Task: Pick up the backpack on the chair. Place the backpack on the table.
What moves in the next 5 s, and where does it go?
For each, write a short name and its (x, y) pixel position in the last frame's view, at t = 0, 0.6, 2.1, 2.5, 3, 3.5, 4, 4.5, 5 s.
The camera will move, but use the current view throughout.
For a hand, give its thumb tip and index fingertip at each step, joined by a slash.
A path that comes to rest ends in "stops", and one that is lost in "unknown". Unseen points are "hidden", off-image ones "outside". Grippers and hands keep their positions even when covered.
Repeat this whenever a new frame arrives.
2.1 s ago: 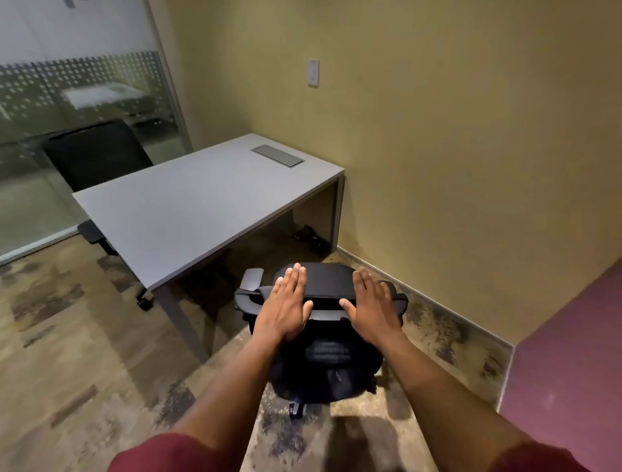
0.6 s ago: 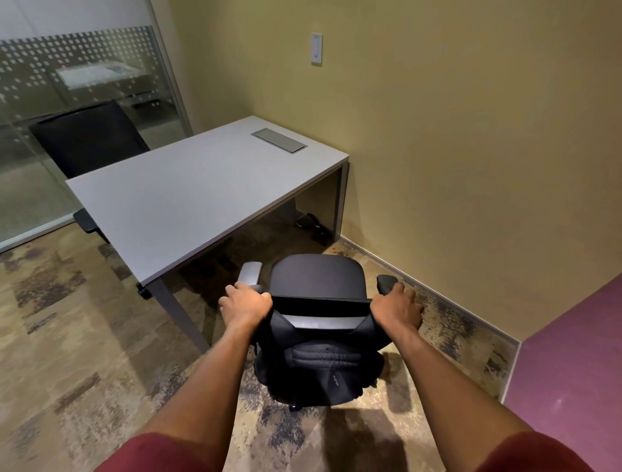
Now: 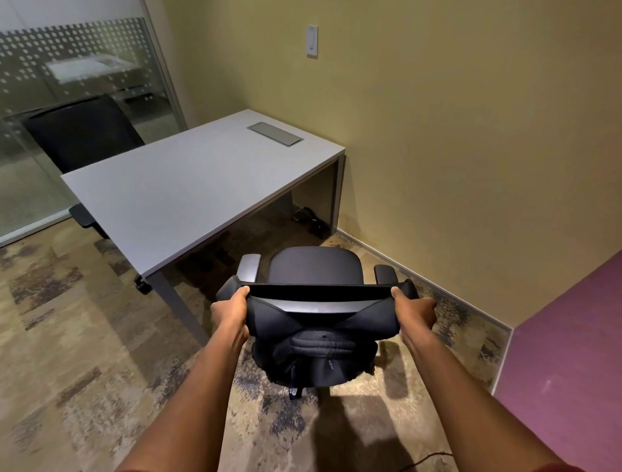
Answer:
black backpack: (316, 348) (313, 385) (557, 317) (556, 242) (517, 173) (506, 141) (485, 115) (426, 102) (379, 81)
left hand: (249, 288)/(233, 301) (244, 296)/(239, 304) (545, 242)/(550, 233) (539, 200)/(525, 176) (500, 141)/(494, 135) (481, 123)/(476, 118) (453, 105)/(443, 98) (406, 102)/(403, 96) (358, 82)/(360, 78)
right hand: (392, 292)/(415, 305) (394, 294)/(415, 303) (574, 260)/(591, 236) (583, 193)/(597, 185) (539, 139)/(548, 131) (507, 121)/(513, 114) (481, 96)/(472, 89) (418, 82)/(410, 76) (367, 52)/(364, 48)

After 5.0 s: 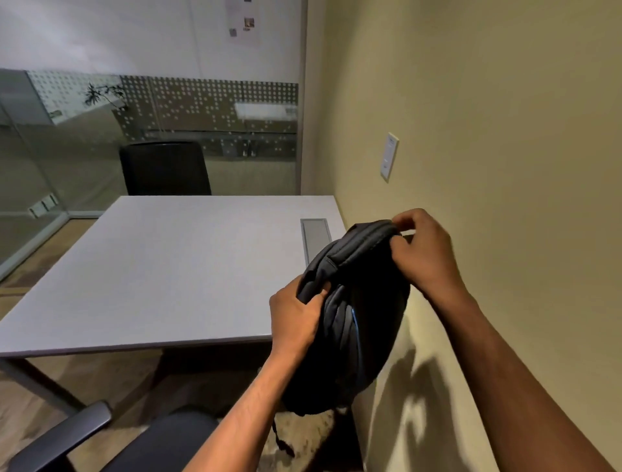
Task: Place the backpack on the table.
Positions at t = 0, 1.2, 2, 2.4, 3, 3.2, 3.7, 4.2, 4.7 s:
black backpack: (348, 319) (347, 241) (350, 239) (353, 244) (353, 246) (354, 246) (352, 236) stops
left hand: (327, 281)/(329, 280) (380, 252)/(352, 218) (347, 267)/(345, 229) (335, 293)/(329, 261) (297, 266)/(281, 248) (317, 281)/(308, 266) (315, 275)/(294, 261) (293, 315)/(266, 285) (272, 409)/(228, 362)
right hand: (383, 231)/(387, 218) (372, 194)/(378, 167) (382, 186)/(380, 163) (384, 189)/(382, 166) (382, 190)/(382, 166) (381, 189)/(382, 166) (371, 180)/(381, 161) (350, 239)/(365, 219) (337, 361)/(352, 331)

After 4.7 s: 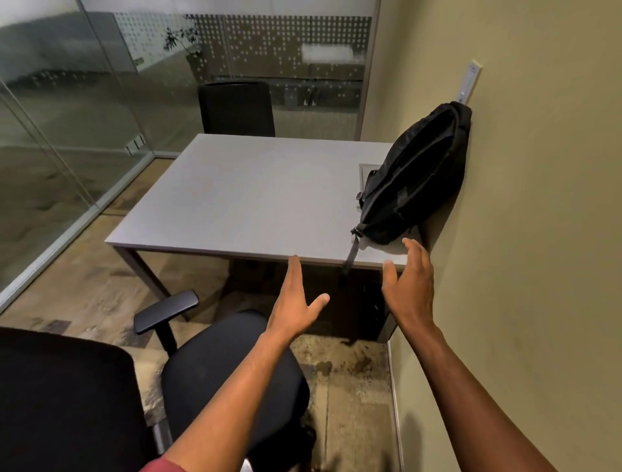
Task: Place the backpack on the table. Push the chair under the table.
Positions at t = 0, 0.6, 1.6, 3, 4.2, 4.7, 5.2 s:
black office chair with armrests: (190, 394) (190, 394) (190, 394) outside (107, 379) (177, 328) (222, 275)
left hand: (327, 295)/(295, 255) (278, 433)/(238, 375) (6, 462)/(34, 427) outside (60, 359)/(87, 350) (137, 315)/(163, 304) (185, 265)/(202, 261)
right hand: (388, 261)/(404, 240) (350, 416)/(374, 378) outside/(128, 450) outside (92, 414)/(148, 389) (194, 337)/(224, 323) (242, 270)/(258, 263)

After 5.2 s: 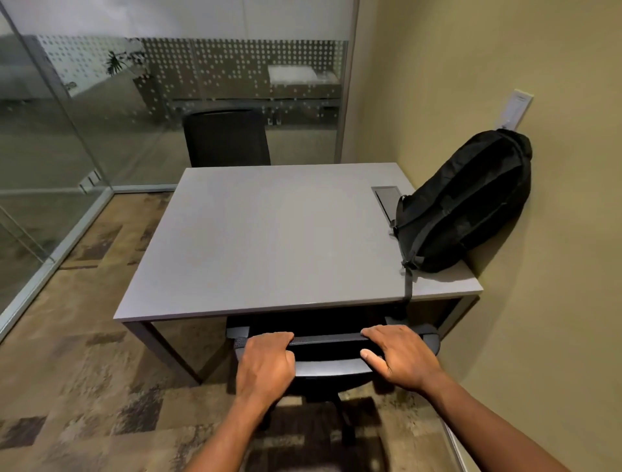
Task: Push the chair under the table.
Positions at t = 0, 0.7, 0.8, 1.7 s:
black office chair with armrests: (328, 355) (320, 317) stops
left hand: (281, 351)/(292, 339) (275, 293)/(280, 288) (274, 295)/(279, 289) (291, 291)/(291, 293)
right hand: (361, 348)/(361, 331) (343, 294)/(346, 290) (343, 294)/(347, 290) (335, 294)/(342, 286)

